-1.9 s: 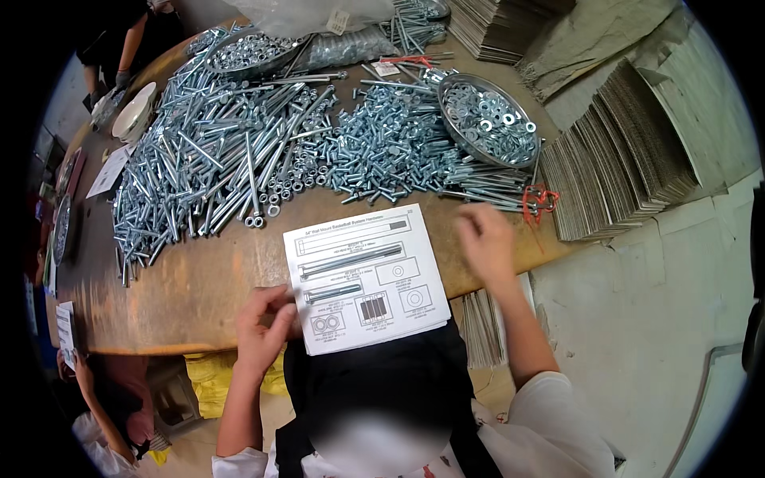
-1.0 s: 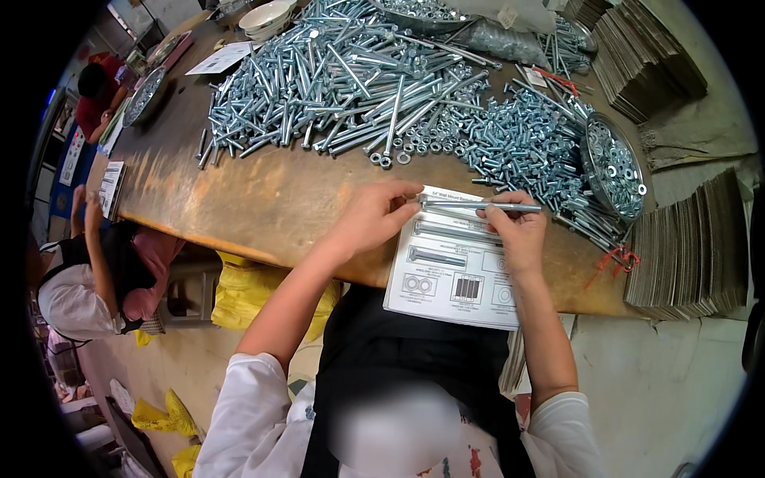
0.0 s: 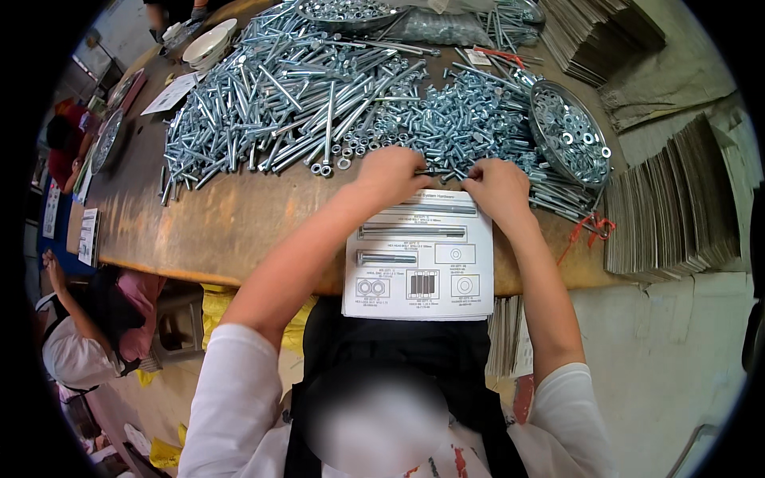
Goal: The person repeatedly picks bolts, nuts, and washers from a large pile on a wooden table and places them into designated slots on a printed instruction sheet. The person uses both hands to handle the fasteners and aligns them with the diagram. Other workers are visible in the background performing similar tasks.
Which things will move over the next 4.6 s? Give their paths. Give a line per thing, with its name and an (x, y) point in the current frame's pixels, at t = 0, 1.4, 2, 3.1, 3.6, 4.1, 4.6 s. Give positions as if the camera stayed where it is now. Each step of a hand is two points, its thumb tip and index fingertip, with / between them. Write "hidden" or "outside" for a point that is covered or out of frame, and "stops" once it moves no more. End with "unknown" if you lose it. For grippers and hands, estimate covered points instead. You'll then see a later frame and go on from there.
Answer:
small steel bolt: (422, 176) (426, 282) (426, 282) hidden (419, 284) stops
small steel bolt: (464, 177) (433, 284) (433, 284) (418, 286) stops
small steel bolt: hidden hidden (394, 233) hidden (426, 286) stops
small steel bolt: hidden hidden (427, 270) (423, 291) (431, 285) stops
left hand: (427, 181)/(421, 172) (453, 174)/(453, 169) (406, 232)/(400, 226) (417, 300)/(418, 272) (423, 302)/(429, 253) (423, 299)/(432, 260) (327, 181)/(326, 166)
right hand: (473, 180)/(475, 177) (473, 164)/(472, 161) (438, 272)/(439, 269) (427, 271)/(426, 265) (440, 278)/(437, 266) (440, 277)/(438, 271) (399, 173)/(393, 164)

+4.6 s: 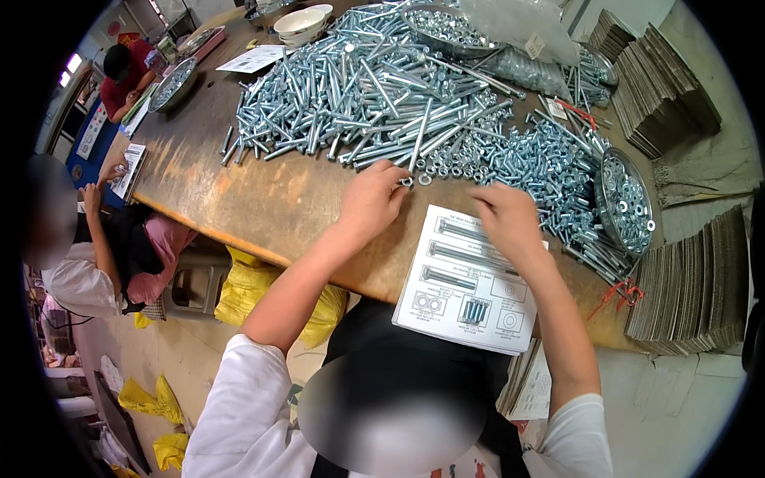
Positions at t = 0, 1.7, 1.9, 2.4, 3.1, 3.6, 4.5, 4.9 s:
stack of steel washers: hidden (646, 213) (647, 209) (527, 286) (516, 316) (510, 318) (249, 252) (249, 252)
left hand: (407, 191)/(409, 177) (442, 296)/(450, 289) (476, 301)/(485, 292) (526, 268)/(540, 264) (522, 301)/(535, 295) (487, 345)/(499, 356) (395, 272)/(394, 274) (376, 304)/(374, 302)
right hand: (477, 203)/(473, 193) (627, 210)/(634, 203) (624, 208)/(629, 201) (528, 296)/(542, 273) (518, 328)/(529, 273) (511, 329)/(511, 302) (548, 253)/(544, 249) (544, 277)/(542, 275)

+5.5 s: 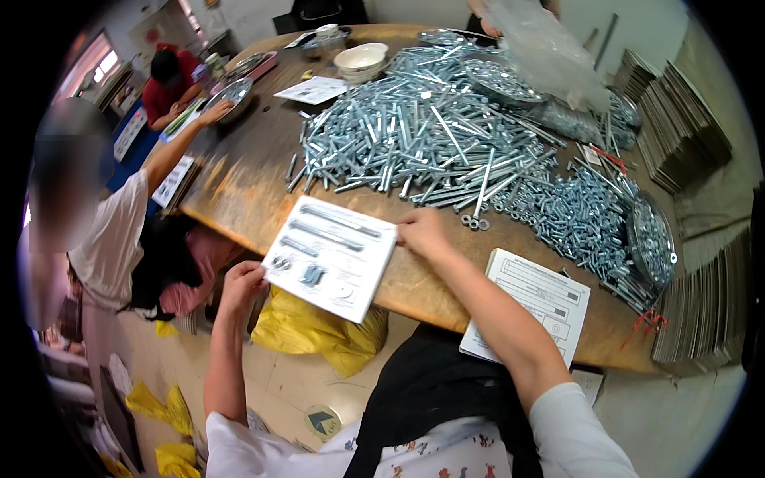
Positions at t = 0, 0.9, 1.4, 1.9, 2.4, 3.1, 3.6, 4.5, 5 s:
printed instruction sheet: (329, 257) (296, 241) stops
medium-long steel bolt: hidden (471, 193) (498, 208) (531, 297) stops
medium-short steel bolt: hidden hidden (393, 179) (394, 155) (511, 335) (511, 313) stops
left hand: (262, 270)/(264, 270) (322, 306)/(327, 320) (390, 182)/(389, 173) (402, 156)/(394, 157) (487, 338)/(490, 331) (480, 313)/(488, 296) (486, 290)/(490, 282) (496, 270)/(501, 259) (499, 271)/(500, 261)
right hand: (400, 230)/(397, 227) (482, 189)/(478, 184) (523, 219)/(518, 210) (541, 307)/(543, 304) (517, 345)/(522, 334) (528, 324)/(532, 314) (571, 315)/(573, 307) (545, 286)/(545, 278) (577, 302)/(580, 294)

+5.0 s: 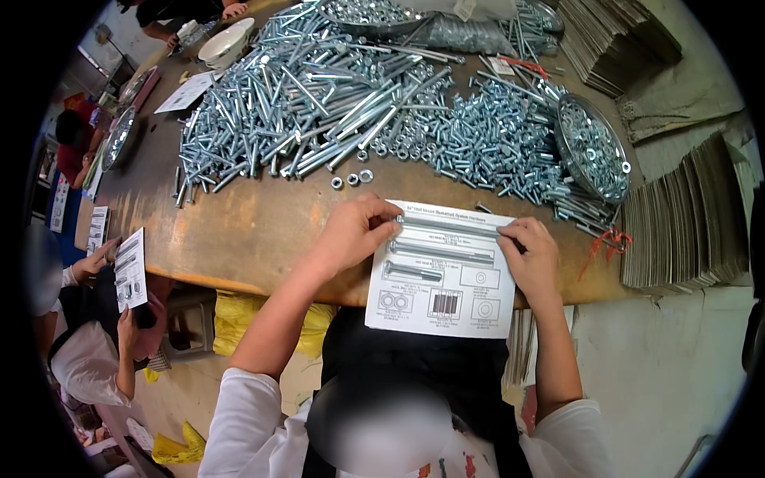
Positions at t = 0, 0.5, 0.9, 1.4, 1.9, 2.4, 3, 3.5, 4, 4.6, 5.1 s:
steel hex nut: (337, 183) (334, 184) (384, 294) (391, 298) (385, 300) stops
steel hex nut: (353, 179) (350, 181) (411, 289) (403, 302) stops
small steel bolt: hidden hidden hidden hidden (478, 208) (457, 244) (445, 303) stops
small steel bolt: hidden hidden hidden hidden (507, 190) (484, 258) (453, 305) stops
small steel bolt: hidden hidden hidden hidden hidden hidden (450, 179) (443, 286) (435, 304) hidden hidden
small steel bolt: hidden hidden hidden hidden hidden hidden (493, 188) (456, 279) (441, 304) stops
left hand: (393, 226)/(394, 214) (338, 189)/(337, 176) (375, 289)/(384, 281) (386, 311)/(390, 290) (458, 206)/(463, 199) (453, 248)/(451, 238) (449, 191)/(443, 182) (437, 292)/(441, 284) (438, 319)/(444, 292) stops
right hand: (504, 240)/(505, 230) (360, 188)/(358, 175) (419, 283)/(413, 271) (407, 313)/(406, 294) (511, 190)/(513, 185) (492, 247)/(492, 243) (497, 189)/(501, 191) (470, 271)/(472, 269) (465, 305)/(463, 294) (459, 299)/(457, 293) (459, 300)/(457, 293)

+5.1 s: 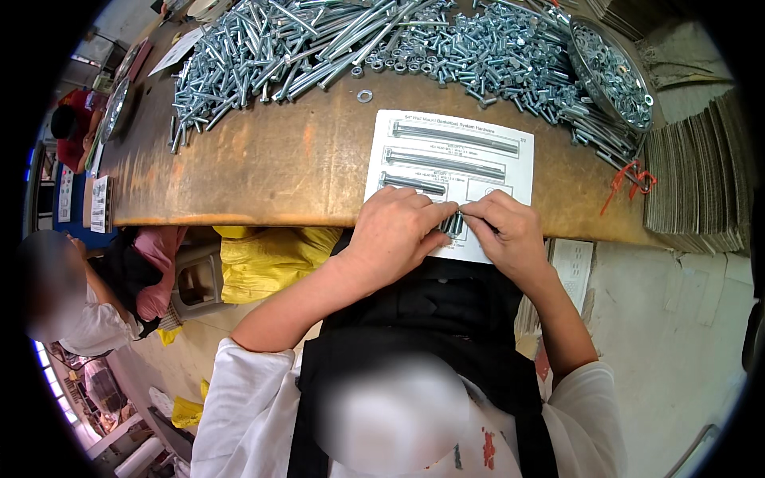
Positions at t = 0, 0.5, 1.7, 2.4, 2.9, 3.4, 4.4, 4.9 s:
stack of steel washers: hidden hidden (504, 171) (495, 173) (497, 163) (503, 219) (493, 238) (493, 238)
steel washer: hidden hidden hidden (603, 77) (517, 148) (506, 220) hidden hidden
left hand: (442, 241)/(451, 209) (441, 245)/(444, 206) (494, 150)/(515, 148) (486, 153)/(503, 157) (486, 141)/(507, 139) (501, 196)/(522, 194) (346, 222)/(349, 222) (355, 243)/(358, 239)
right hand: (468, 220)/(466, 211) (507, 192)/(509, 176) (509, 183)/(516, 130) (603, 78)/(607, 77) (533, 151)/(538, 147) (510, 231)/(518, 223) (544, 144)/(542, 136) (541, 149)/(540, 143)

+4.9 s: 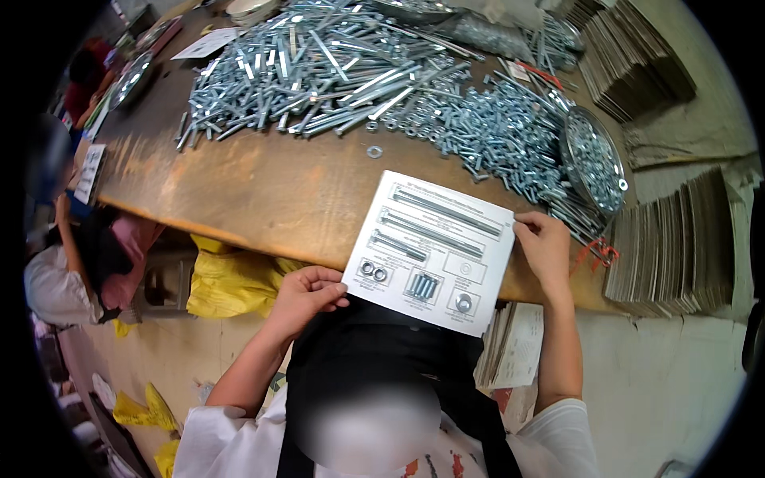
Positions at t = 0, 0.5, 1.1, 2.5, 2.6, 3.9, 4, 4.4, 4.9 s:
printed instruction sheet: (430, 253) (327, 235) (206, 220) (172, 204) stops
printed instruction sheet: hidden (444, 248) (309, 227) (291, 197) (299, 190) (439, 242) (437, 241) (437, 246) (434, 249)
medium-long steel bolt: hidden hidden hidden hidden hidden (415, 201) (444, 228) stops
left hand: (341, 285)/(343, 281) (252, 268)/(254, 266) (160, 253)/(162, 253) (223, 209)/(222, 191) (221, 204)/(221, 185) (371, 207)/(370, 198) (399, 226)/(401, 210) (403, 229)/(412, 174) (292, 132)/(282, 128)
right hand: (519, 224)/(518, 218) (423, 192)/(421, 191) (266, 163)/(266, 166) (332, 211)/(350, 167) (336, 207)/(356, 160) (451, 277)/(475, 229) (486, 249)/(498, 217) (481, 244)/(482, 234) (479, 248)/(484, 231)

